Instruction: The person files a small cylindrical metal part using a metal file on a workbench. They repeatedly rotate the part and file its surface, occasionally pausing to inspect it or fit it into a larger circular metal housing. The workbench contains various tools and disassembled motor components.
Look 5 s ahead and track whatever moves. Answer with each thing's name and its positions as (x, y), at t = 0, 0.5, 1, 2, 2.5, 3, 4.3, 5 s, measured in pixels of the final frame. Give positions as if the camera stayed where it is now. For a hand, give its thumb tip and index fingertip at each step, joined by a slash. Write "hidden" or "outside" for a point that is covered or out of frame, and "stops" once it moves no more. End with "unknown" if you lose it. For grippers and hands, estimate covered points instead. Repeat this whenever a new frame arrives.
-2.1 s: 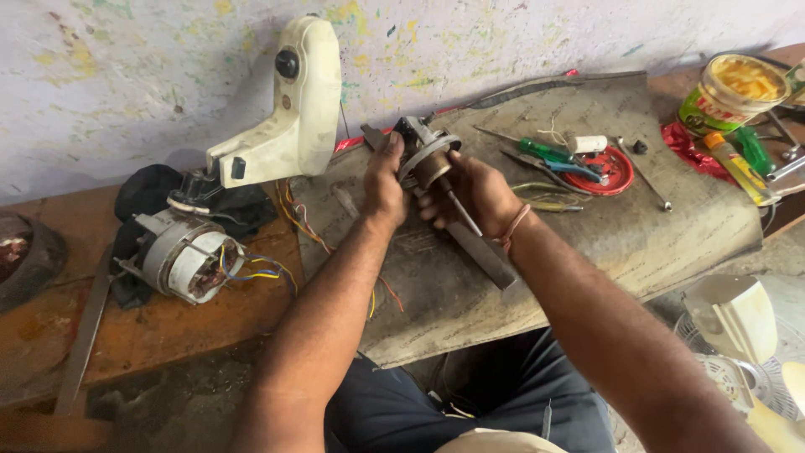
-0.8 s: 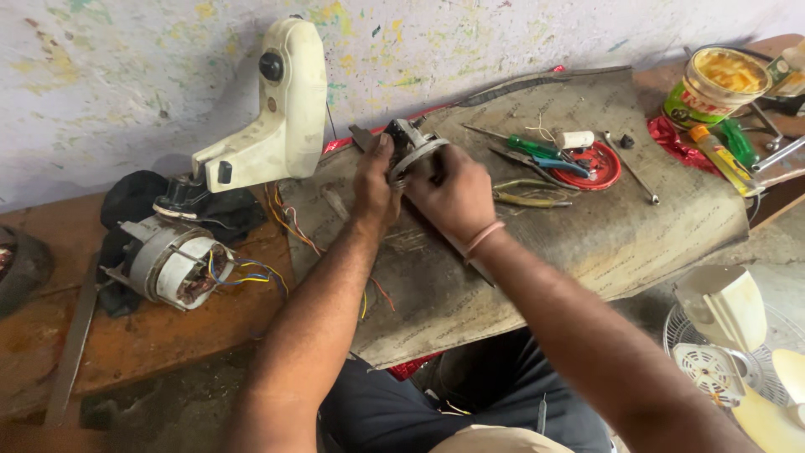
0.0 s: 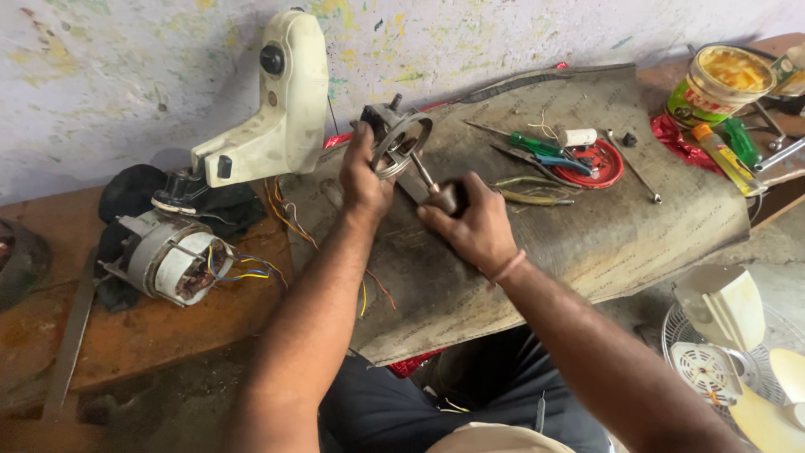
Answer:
cylindrical metal rotor with shaft: (445, 200) (512, 213) (508, 210) (385, 212) (369, 229) (371, 227) (367, 224) (375, 222)
round silver motor end housing: (400, 142) (446, 157) (465, 153) stops
long flat metal file: (414, 199) (414, 199) (414, 199) (424, 208) (428, 214) (482, 250) (485, 289) (485, 293)
left hand: (362, 129)/(388, 114) (435, 122)/(441, 146) (469, 100)/(434, 122) (404, 232)/(387, 219) (401, 249)/(362, 199) (391, 243)/(365, 202) (365, 255)/(341, 208) (369, 246)/(363, 194)
right hand: (425, 211)/(450, 188) (514, 223)/(509, 198) (483, 222)/(516, 195) (456, 261)/(476, 231) (452, 255)/(463, 223) (514, 312)/(509, 293) (512, 371)/(507, 304) (513, 375)/(509, 306)

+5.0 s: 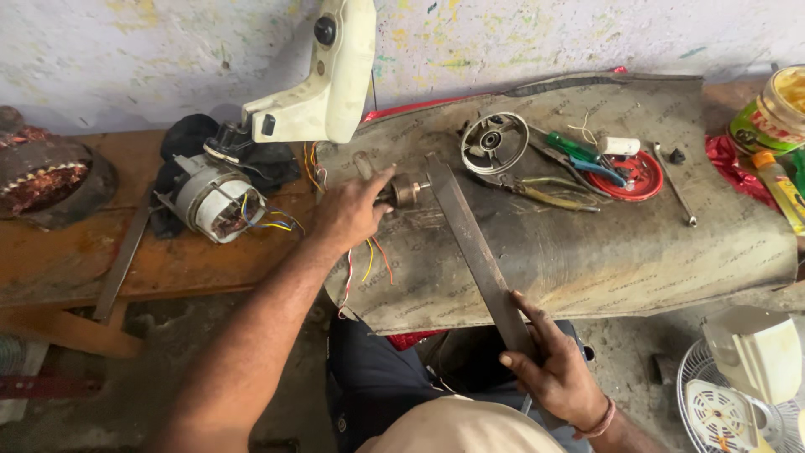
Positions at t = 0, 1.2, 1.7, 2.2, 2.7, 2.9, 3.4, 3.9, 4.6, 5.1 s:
long flat metal file: (484, 271) (463, 265) (459, 260) (465, 267) (463, 255) (434, 201) (435, 212) (435, 214) (417, 185) (423, 191)
left hand: (391, 214)/(393, 164) (417, 209)/(396, 173) (415, 210)/(398, 175) (418, 212)/(402, 183) (421, 213)/(400, 176) (414, 213)/(400, 177) (414, 215)/(395, 180) (411, 207)/(395, 176) (409, 212)/(396, 173) (413, 215)/(398, 184)
right hand: (504, 359)/(514, 294) (481, 322)/(483, 274) (477, 308)/(474, 258) (484, 318)/(476, 265) (480, 314)/(480, 257) (450, 262)/(452, 209) (453, 270)/(455, 216) (454, 274)/(459, 220) (427, 223)/(434, 176) (438, 228)/(436, 193)

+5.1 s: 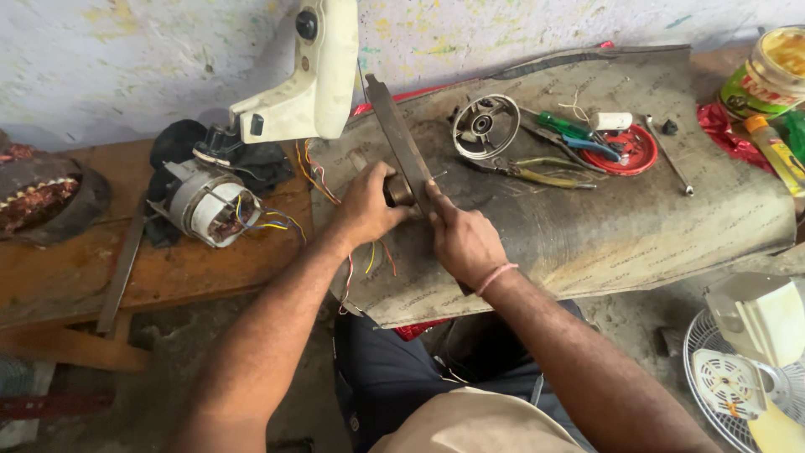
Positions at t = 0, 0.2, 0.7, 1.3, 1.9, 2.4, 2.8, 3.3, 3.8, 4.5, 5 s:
long flat metal file: (419, 185) (450, 235) (441, 214) (457, 253) (430, 179) (471, 213) (459, 251) (436, 224) (440, 231) (412, 186) (411, 185)
right hand: (436, 221)/(432, 185) (473, 285)/(465, 239) (461, 266)/(450, 218) (479, 303)/(467, 249) (453, 218)/(458, 185) (504, 307)/(497, 258) (484, 311)/(480, 255) (466, 304)/(455, 234) (472, 309)/(458, 238) (441, 264)/(432, 192) (426, 246)/(421, 178)

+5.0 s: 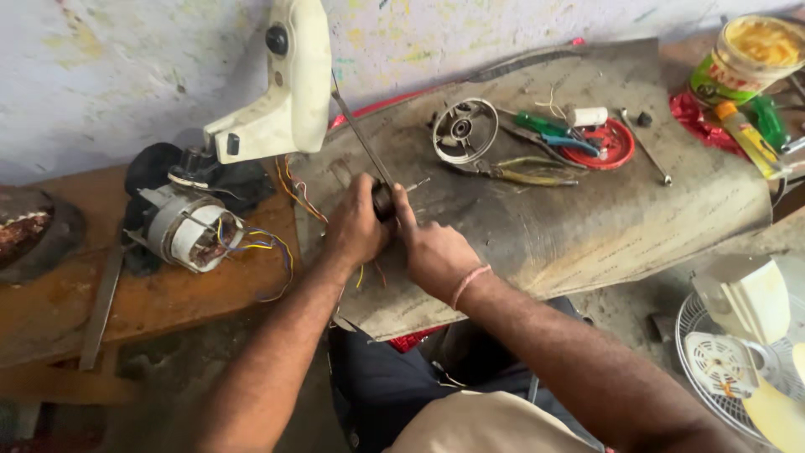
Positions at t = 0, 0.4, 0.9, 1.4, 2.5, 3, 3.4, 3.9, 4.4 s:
long flat metal file: (396, 191) (396, 192) (411, 209) (417, 218) (403, 197) (400, 194) (403, 202) (410, 212) (421, 221)
right hand: (417, 252)/(406, 184) (420, 257)/(407, 184) (443, 281)/(428, 211) (455, 289)/(434, 217) (440, 273)/(423, 200) (436, 263)/(420, 191) (440, 275)/(422, 202) (443, 280)/(424, 211) (455, 291)/(437, 218)

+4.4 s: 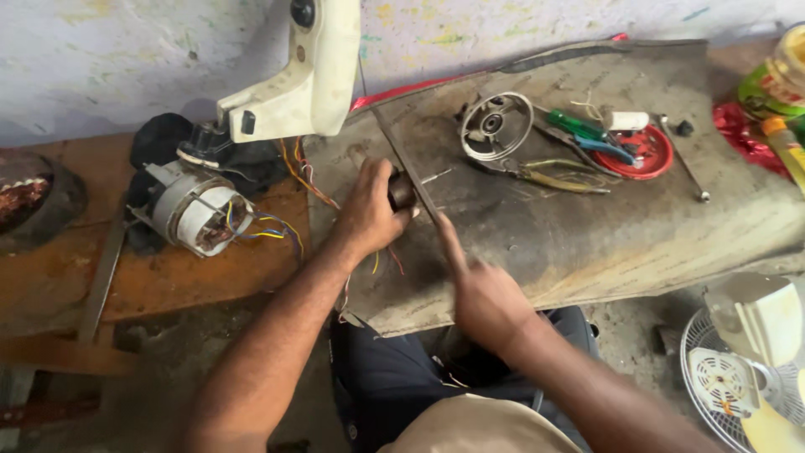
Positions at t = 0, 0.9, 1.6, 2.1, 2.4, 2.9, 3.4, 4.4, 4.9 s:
long flat metal file: (436, 218) (456, 196) (465, 258) (466, 262) (463, 249) (434, 206) (428, 197) (427, 186) (417, 178)
right hand: (466, 292)/(454, 216) (466, 262)/(475, 200) (476, 304)/(479, 247) (476, 306)/(477, 252) (483, 301)/(479, 248) (446, 253)/(446, 200) (440, 245)/(440, 193) (440, 215)/(434, 178) (434, 217)/(425, 169)

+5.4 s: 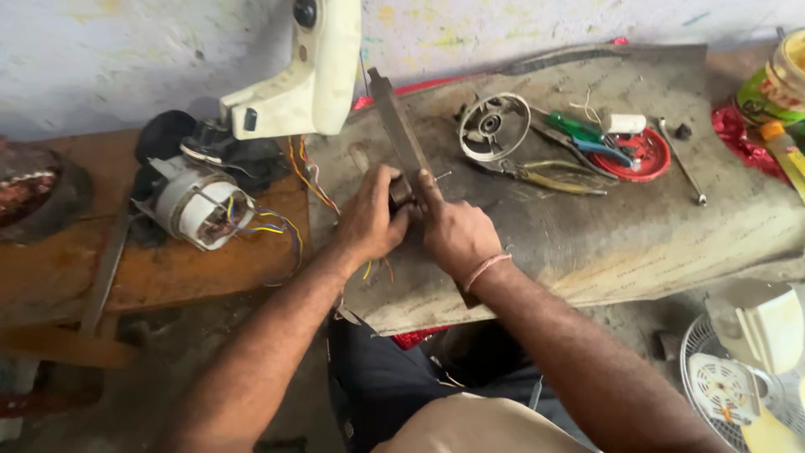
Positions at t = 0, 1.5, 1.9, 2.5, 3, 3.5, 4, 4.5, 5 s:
cylindrical metal rotor with shaft: (400, 193) (403, 185) (402, 185) (401, 184) (404, 191) (404, 173) (404, 172) (408, 180) (403, 171)
long flat metal file: (423, 187) (489, 208) (481, 268) (425, 178) (429, 190) (426, 168) (425, 170) (429, 165) (435, 188)
left hand: (409, 209)/(396, 172) (414, 205)/(398, 167) (413, 199)/(397, 162) (412, 204)/(397, 169) (414, 208)/(398, 170) (411, 199)/(393, 167) (413, 190)/(398, 152) (409, 199)/(403, 160) (415, 187)/(396, 152)
right hand: (437, 220)/(428, 172) (504, 250)/(508, 206) (503, 306)/(495, 271) (444, 216)/(429, 170) (447, 231)/(436, 185) (434, 188)/(426, 156) (434, 189)/(425, 156) (435, 204)/(430, 160) (454, 232)/(445, 180)

